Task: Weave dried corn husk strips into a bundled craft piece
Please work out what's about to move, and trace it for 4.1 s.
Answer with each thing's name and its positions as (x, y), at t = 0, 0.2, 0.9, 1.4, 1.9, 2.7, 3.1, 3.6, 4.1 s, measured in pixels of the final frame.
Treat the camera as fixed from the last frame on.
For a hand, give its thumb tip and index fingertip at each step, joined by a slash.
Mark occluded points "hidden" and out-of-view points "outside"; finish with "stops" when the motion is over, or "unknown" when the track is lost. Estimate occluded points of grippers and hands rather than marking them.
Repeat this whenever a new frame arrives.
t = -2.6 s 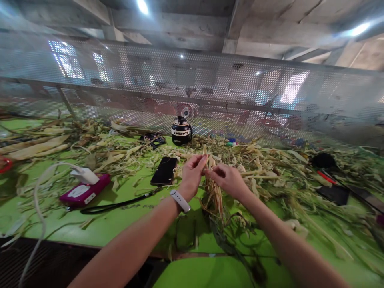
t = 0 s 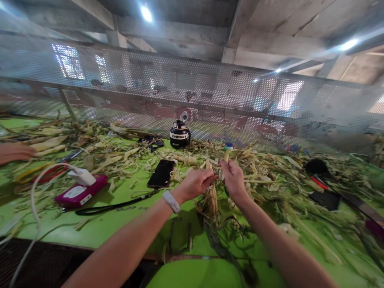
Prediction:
left hand: (217, 179)/(210, 186) (219, 179)/(212, 187) (215, 183)/(211, 190) (217, 175)/(208, 186) (219, 180)/(214, 181) (210, 170)/(206, 172) (212, 169)/(210, 170) (210, 168)/(210, 167) (212, 170)/(212, 167)
right hand: (221, 161)/(220, 170) (222, 160)/(224, 171) (216, 165)/(219, 175) (221, 161)/(222, 167) (212, 166)/(214, 160) (209, 174)/(207, 170) (213, 172)/(210, 171) (215, 167)/(214, 170) (214, 166)/(217, 173)

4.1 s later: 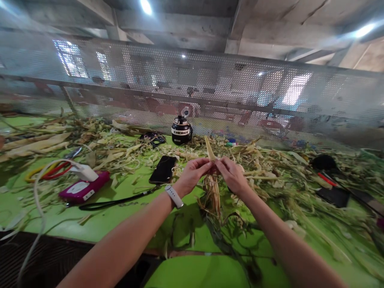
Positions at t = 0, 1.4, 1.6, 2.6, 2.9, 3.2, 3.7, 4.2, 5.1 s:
left hand: (215, 165)/(215, 163) (212, 165)/(212, 164) (212, 162)/(210, 171) (218, 162)/(214, 171) (216, 162)/(214, 170) (216, 162)/(212, 170) (215, 165)/(212, 169) (217, 169)/(211, 167) (214, 167)/(210, 164)

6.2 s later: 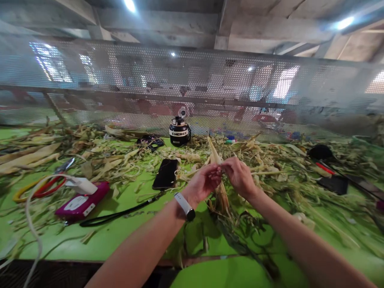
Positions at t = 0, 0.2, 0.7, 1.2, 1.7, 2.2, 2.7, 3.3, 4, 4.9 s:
right hand: (223, 167)/(220, 167) (222, 165)/(221, 166) (220, 163)/(222, 165) (219, 164)/(218, 158) (219, 164)/(221, 167) (219, 165)/(223, 172) (221, 162)/(224, 170) (223, 163)/(224, 162) (219, 164)/(221, 166) (220, 165)/(221, 161)

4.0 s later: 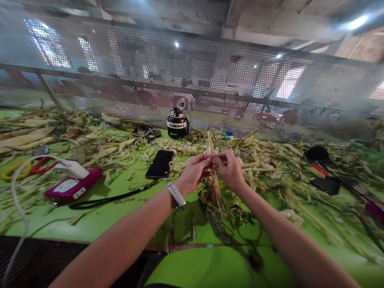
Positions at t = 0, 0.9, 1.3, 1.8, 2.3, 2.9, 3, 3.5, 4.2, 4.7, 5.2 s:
left hand: (214, 160)/(213, 159) (213, 159)/(211, 160) (213, 160)/(211, 160) (217, 159)/(216, 161) (215, 158)/(211, 165) (216, 160)/(213, 159) (216, 161)/(215, 160) (217, 159)/(215, 158) (213, 159)/(212, 159) (215, 159)/(212, 167) (222, 166)/(214, 173)
right hand: (214, 157)/(216, 159) (214, 158)/(216, 154) (213, 159)/(213, 161) (215, 157)/(216, 158) (213, 158)/(216, 165) (214, 158)/(218, 166) (215, 157)/(219, 166) (216, 156)/(219, 165) (216, 157)/(214, 160) (213, 158)/(214, 155) (216, 157)/(217, 163)

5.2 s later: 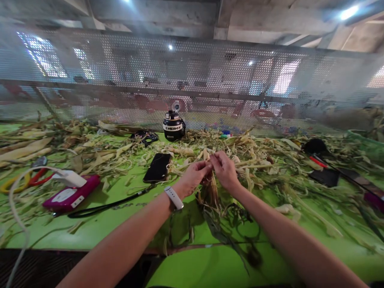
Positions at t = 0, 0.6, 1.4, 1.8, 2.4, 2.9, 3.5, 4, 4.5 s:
left hand: (217, 165)/(211, 173) (211, 161)/(206, 163) (214, 161)/(211, 166) (210, 160)/(206, 162) (211, 159)/(209, 161) (212, 159)/(209, 164) (208, 157)/(206, 163) (209, 157)/(206, 159) (211, 159)/(208, 158)
right hand: (211, 157)/(213, 163) (212, 155)/(213, 153) (211, 158)/(214, 146) (211, 156)/(210, 152) (209, 157)/(212, 160) (211, 155)/(214, 156) (209, 158)/(213, 162) (208, 159)/(210, 166) (207, 155)/(211, 162)

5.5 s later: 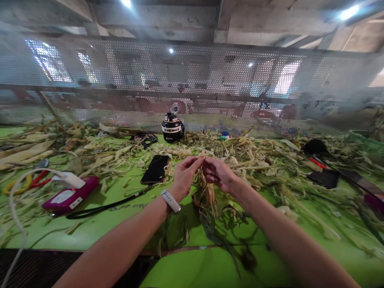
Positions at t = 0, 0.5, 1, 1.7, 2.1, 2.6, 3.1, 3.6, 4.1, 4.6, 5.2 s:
woven corn husk bundle: (206, 188) (205, 183) (206, 184) (205, 184) (205, 184) (206, 184) (206, 184) (205, 184) (205, 179) stops
small dark scissors: hidden hidden hidden hidden hidden hidden (222, 170) (222, 170) (221, 162) (214, 166) (212, 167)
left hand: (205, 159)/(204, 161) (202, 157)/(198, 163) (205, 160)/(198, 166) (204, 158)/(201, 160) (203, 158)/(202, 160) (203, 157)/(201, 157) (202, 157)/(200, 157) (201, 157)/(197, 156) (195, 151)/(192, 153) (198, 153)/(195, 155) (195, 151)/(192, 154)
right hand: (203, 159)/(206, 167) (206, 159)/(208, 162) (207, 155)/(209, 167) (200, 159)/(202, 165) (202, 159)/(206, 166) (202, 158)/(203, 162) (228, 171)/(230, 172) (230, 178)/(234, 180) (214, 168)/(221, 165) (208, 172)/(215, 168) (205, 173)/(215, 169)

